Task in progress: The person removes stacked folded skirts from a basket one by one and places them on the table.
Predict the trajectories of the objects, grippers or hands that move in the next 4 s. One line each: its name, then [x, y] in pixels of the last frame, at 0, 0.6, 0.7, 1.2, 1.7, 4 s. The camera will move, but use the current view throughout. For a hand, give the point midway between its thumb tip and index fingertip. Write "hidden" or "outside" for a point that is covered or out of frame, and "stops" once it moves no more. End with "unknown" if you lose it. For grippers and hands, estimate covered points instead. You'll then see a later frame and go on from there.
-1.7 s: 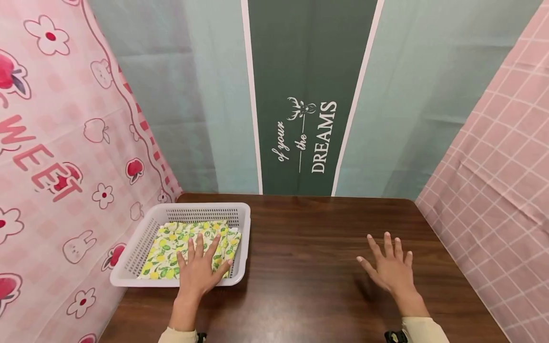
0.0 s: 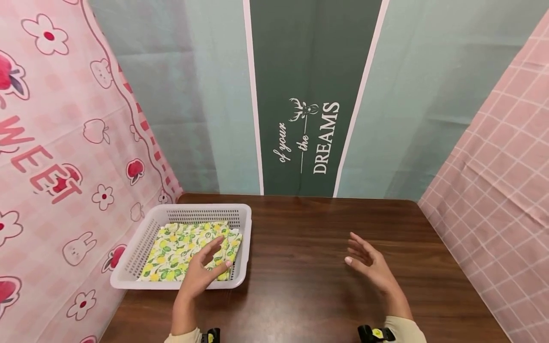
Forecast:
left hand: [229, 252] [209, 246] [206, 246] [188, 248] [174, 246] [167, 244]
right hand: [357, 249] [310, 241] [304, 241] [278, 245] [252, 251] [206, 262]

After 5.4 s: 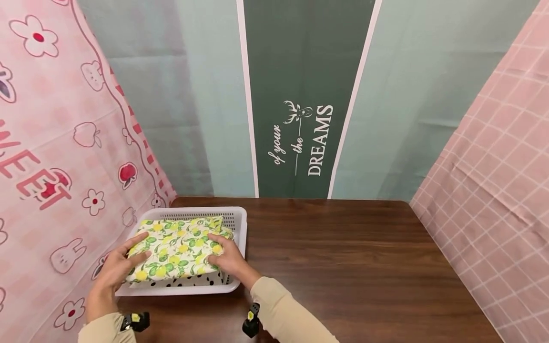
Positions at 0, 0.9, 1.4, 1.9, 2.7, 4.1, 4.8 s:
folded lemon-print skirt: [178, 250] [212, 250] [240, 240] [262, 235] [290, 232] [294, 231] [295, 231]
left hand: [150, 245] [183, 242] [210, 237] [234, 230] [267, 228] [279, 237] [279, 240]
right hand: [210, 249] [246, 242] [275, 236] [296, 231] [320, 227] [322, 232] [328, 235]

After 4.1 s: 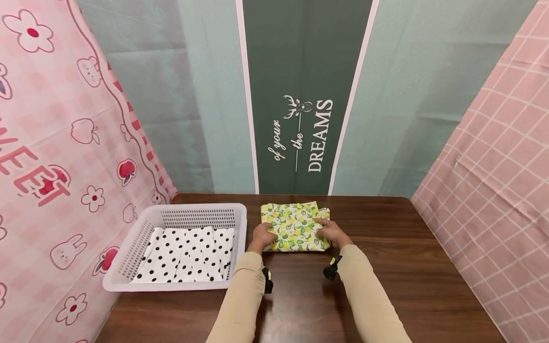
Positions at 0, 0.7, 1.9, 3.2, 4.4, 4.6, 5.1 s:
left hand: [278, 233] [278, 236] [276, 233] [189, 232] [155, 240] [156, 243] [164, 242]
right hand: [322, 229] [328, 232] [313, 235] [243, 240] [215, 246] [212, 249] [211, 255]

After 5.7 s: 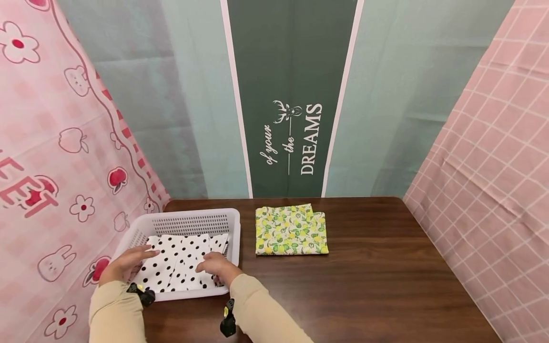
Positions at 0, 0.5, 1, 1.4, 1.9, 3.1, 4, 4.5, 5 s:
folded white polka-dot skirt: [178, 263] [178, 265] [173, 261] [170, 256] [179, 253] [214, 257] [263, 259] [281, 268] [288, 277]
left hand: [156, 252] [161, 254] [156, 251] [155, 250] [153, 252] [181, 260] [228, 261] [248, 268] [259, 277]
right hand: [201, 267] [197, 266] [199, 261] [195, 256] [211, 248] [252, 249] [300, 251] [316, 260] [322, 271]

